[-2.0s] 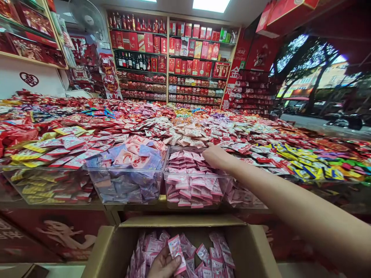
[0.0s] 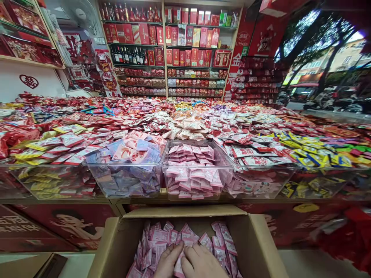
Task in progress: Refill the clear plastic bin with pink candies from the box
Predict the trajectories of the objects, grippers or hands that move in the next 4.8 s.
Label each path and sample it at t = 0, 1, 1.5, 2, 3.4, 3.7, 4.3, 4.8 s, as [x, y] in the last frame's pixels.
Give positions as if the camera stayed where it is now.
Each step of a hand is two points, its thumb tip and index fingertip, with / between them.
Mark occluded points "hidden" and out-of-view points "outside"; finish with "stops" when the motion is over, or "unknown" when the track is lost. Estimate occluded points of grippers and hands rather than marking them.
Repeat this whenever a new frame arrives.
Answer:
second bunch of pink candy packets: hidden hidden hidden [183, 271] [185, 258] [186, 253] [183, 251] [209, 159]
right hand: [183, 259]/[183, 259] [184, 150]/[184, 153] [183, 166]/[176, 158] [195, 210]/[184, 205] [197, 239]/[195, 234] [198, 241]/[198, 234] [205, 249]/[196, 242] [211, 155]/[214, 159]

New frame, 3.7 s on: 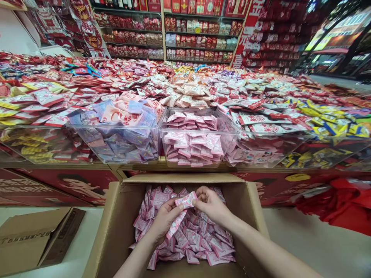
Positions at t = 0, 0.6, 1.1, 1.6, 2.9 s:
second bunch of pink candy packets: [181, 210] [179, 209] [210, 126] hidden hidden
left hand: [185, 207]/[186, 201] [175, 201]/[178, 200] [169, 212]/[176, 200] [170, 213]/[177, 202] [176, 199]/[170, 195]
right hand: [193, 201]/[193, 196] [200, 208]/[191, 202] [212, 121]/[216, 126] [211, 131]/[212, 132] [181, 221]/[184, 213]

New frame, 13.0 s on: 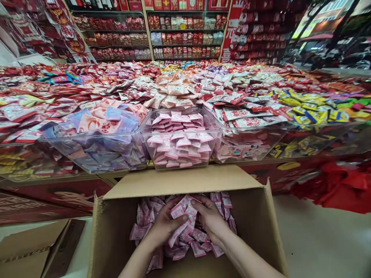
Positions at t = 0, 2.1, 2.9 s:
left hand: [187, 216]/[185, 199] [172, 201]/[171, 196] [180, 211]/[174, 190]

